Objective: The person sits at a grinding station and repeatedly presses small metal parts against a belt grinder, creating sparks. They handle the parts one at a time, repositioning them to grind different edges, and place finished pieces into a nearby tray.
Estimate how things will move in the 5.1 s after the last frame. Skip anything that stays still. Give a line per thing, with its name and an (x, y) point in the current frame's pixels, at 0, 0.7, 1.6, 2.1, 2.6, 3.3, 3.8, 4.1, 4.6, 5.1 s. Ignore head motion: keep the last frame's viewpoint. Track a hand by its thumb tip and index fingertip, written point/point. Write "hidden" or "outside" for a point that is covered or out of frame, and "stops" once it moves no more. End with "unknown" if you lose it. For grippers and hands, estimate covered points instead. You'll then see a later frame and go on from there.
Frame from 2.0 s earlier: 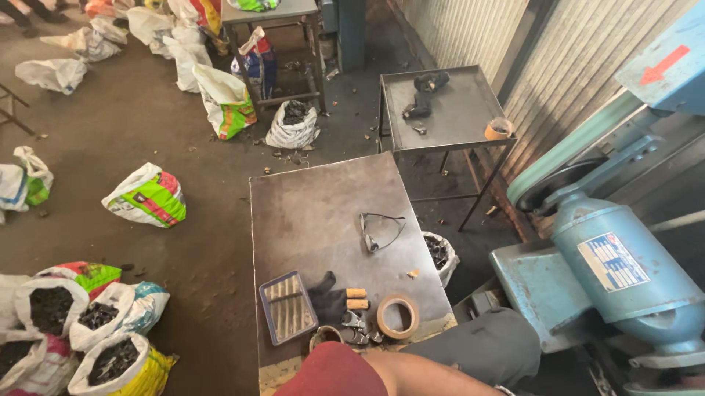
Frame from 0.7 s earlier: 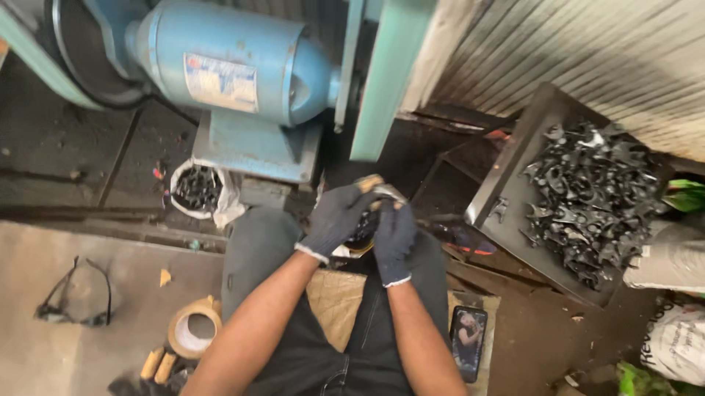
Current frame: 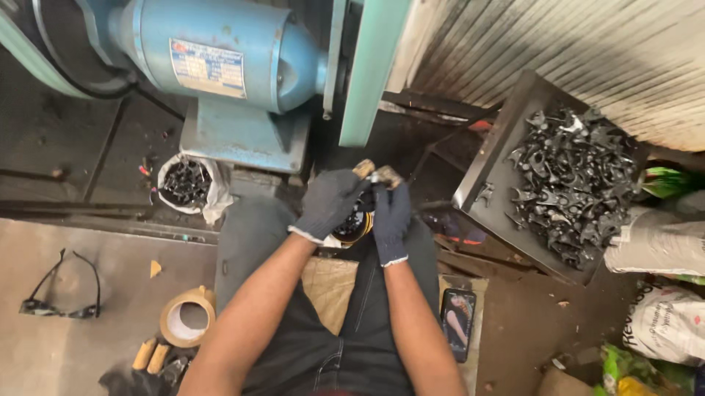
small forked metal part: (378, 177) (345, 163) (359, 173) (352, 176) (344, 162) (368, 163) (357, 195) (351, 173) (351, 164) (349, 163)
left hand: (368, 180)/(358, 180) (341, 162)/(337, 173) (351, 181)/(350, 168) (341, 174)/(339, 171) (340, 168)/(335, 170) (363, 164)/(358, 170) (352, 194)/(355, 196) (341, 180)/(342, 183) (343, 168)/(348, 171) (342, 165)/(343, 175)
right hand: (377, 182)/(378, 172) (352, 170)/(350, 171) (359, 184)/(364, 178) (357, 183)/(353, 184) (353, 167)/(353, 171) (378, 167)/(371, 164) (353, 211)/(354, 180) (344, 191)/(341, 170) (349, 177)/(341, 162) (346, 173)/(340, 160)

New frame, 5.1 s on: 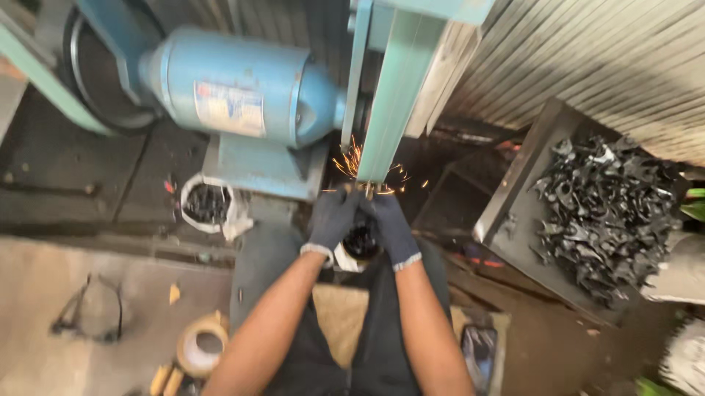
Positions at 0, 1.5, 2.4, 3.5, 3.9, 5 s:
small forked metal part: (367, 191) (365, 186) (387, 186) hidden hidden hidden
small forked metal part: (509, 225) (509, 225) (509, 225) (383, 226) (367, 208) (361, 187)
left hand: (360, 194)/(360, 202) (358, 190)/(361, 194) (380, 208)/(384, 195) (379, 235)/(377, 220) (361, 202)/(351, 198) (356, 191)/(350, 197)
right hand: (363, 201)/(358, 187) (364, 194)/(358, 185) (395, 172)/(395, 163) (380, 236)/(398, 224) (372, 204)/(367, 202) (369, 194)/(364, 190)

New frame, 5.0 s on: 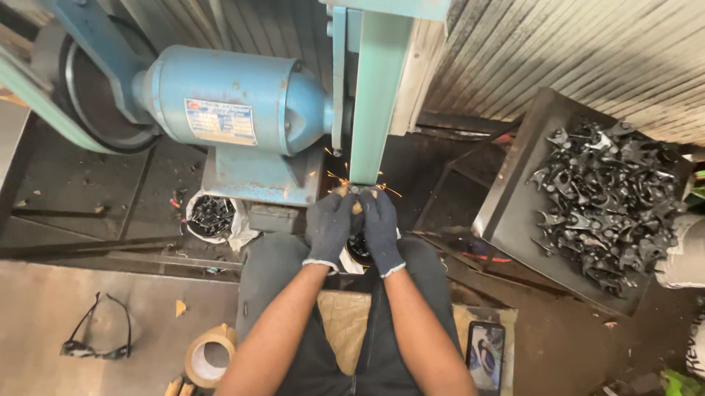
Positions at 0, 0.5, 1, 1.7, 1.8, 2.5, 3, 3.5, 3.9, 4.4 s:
small forked metal part: (358, 190) (381, 212) (363, 192) (373, 193) (377, 189) (377, 210) (360, 191) (371, 190) (385, 200) (377, 250)
left hand: (353, 194)/(348, 201) (378, 215)/(368, 209) (357, 195)/(358, 194) (368, 193)/(365, 203) (370, 191)/(368, 201) (359, 215)/(355, 205) (352, 193)/(350, 197) (368, 199)/(366, 196) (371, 202)/(365, 205) (365, 236)/(370, 240)
right hand: (367, 197)/(362, 193) (386, 216)/(386, 204) (374, 198)/(371, 202) (379, 200)/(378, 200) (381, 198)/(379, 200) (376, 213)/(371, 207) (369, 192)/(369, 195) (383, 190)/(379, 193) (384, 211)/(392, 193) (363, 258)/(364, 227)

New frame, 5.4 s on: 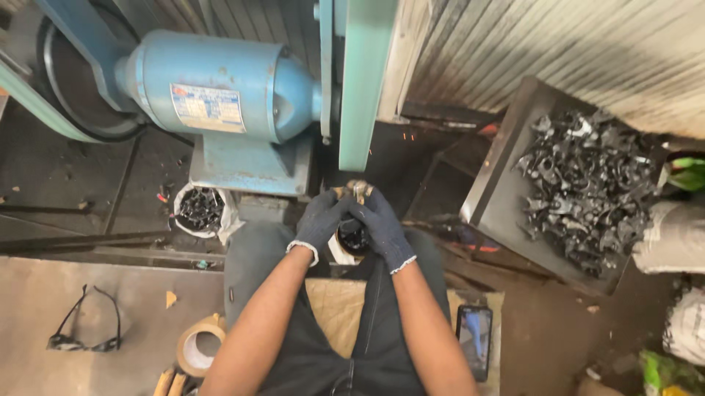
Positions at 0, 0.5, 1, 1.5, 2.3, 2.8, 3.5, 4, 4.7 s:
small forked metal part: hidden hidden hidden (532, 231) (532, 231) (501, 208) (380, 238) (347, 189) (390, 196)
left hand: (350, 193)/(344, 193) (346, 189)/(343, 194) (346, 191)/(353, 192) (357, 201)/(355, 207) (361, 207)/(351, 211) (387, 236)/(380, 232) (366, 237)/(365, 218) (334, 192)/(327, 199) (373, 197)/(368, 205)
right hand: (352, 203)/(350, 184) (351, 207)/(349, 184) (349, 186)/(344, 179) (369, 197)/(371, 183) (451, 201)/(459, 191) (490, 213)/(505, 202) (365, 235)/(369, 234) (348, 191)/(347, 189) (385, 206)/(386, 199)

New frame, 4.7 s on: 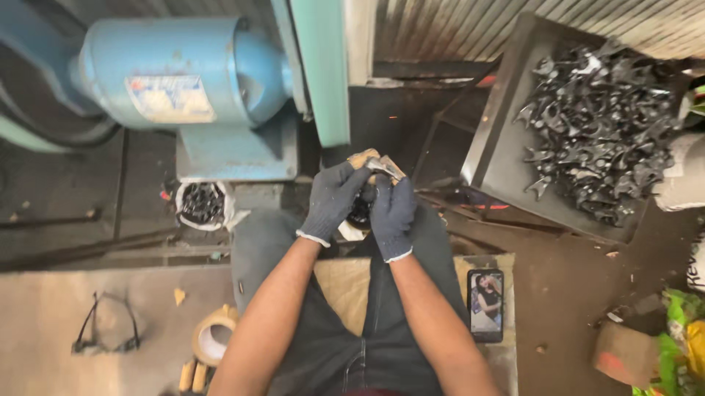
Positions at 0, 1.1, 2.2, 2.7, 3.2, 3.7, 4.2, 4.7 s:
small forked metal part: (380, 166) (347, 159) (345, 165) (354, 170) (336, 153) (351, 152) (352, 181) (349, 169)
left hand: (364, 169)/(361, 178) (341, 163)/(343, 165) (344, 175)/(341, 162) (334, 175)/(331, 165) (334, 164)/(331, 166) (349, 158)/(347, 165) (342, 176)/(343, 174) (339, 173)/(346, 181)
right hand: (379, 177)/(380, 169) (357, 167)/(359, 161) (352, 176)/(359, 176) (354, 177)/(350, 175) (346, 158)/(344, 157) (364, 149)/(360, 153) (351, 192)/(361, 173) (341, 187)/(335, 166)

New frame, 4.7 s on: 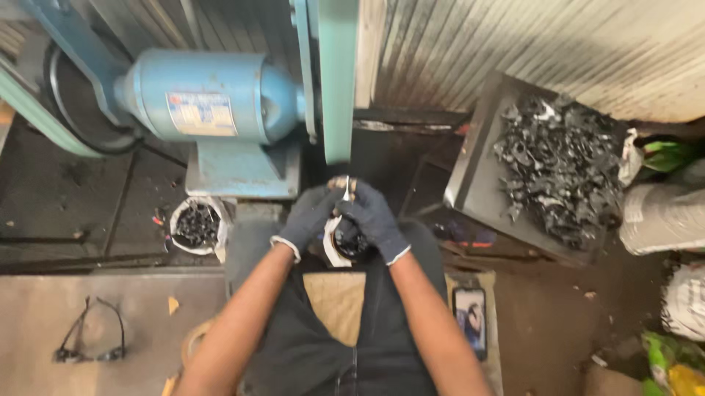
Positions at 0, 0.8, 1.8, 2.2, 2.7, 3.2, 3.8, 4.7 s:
small forked metal part: (348, 188) (346, 188) (342, 180) (355, 184) (359, 171) hidden hidden hidden
left hand: (338, 194)/(342, 203) (336, 189)/(338, 187) (341, 185)/(345, 187) (349, 198)/(347, 203) (354, 185)/(358, 183) (381, 256)/(383, 252) (380, 265)/(386, 238) (386, 270)/(388, 246)
right hand: (339, 206)/(335, 187) (340, 198)/(336, 181) (336, 187)/(335, 183) (357, 189)/(357, 176) (361, 158)/(361, 153) (497, 205)/(532, 205) (496, 296)/(511, 291) (504, 238)/(518, 233)

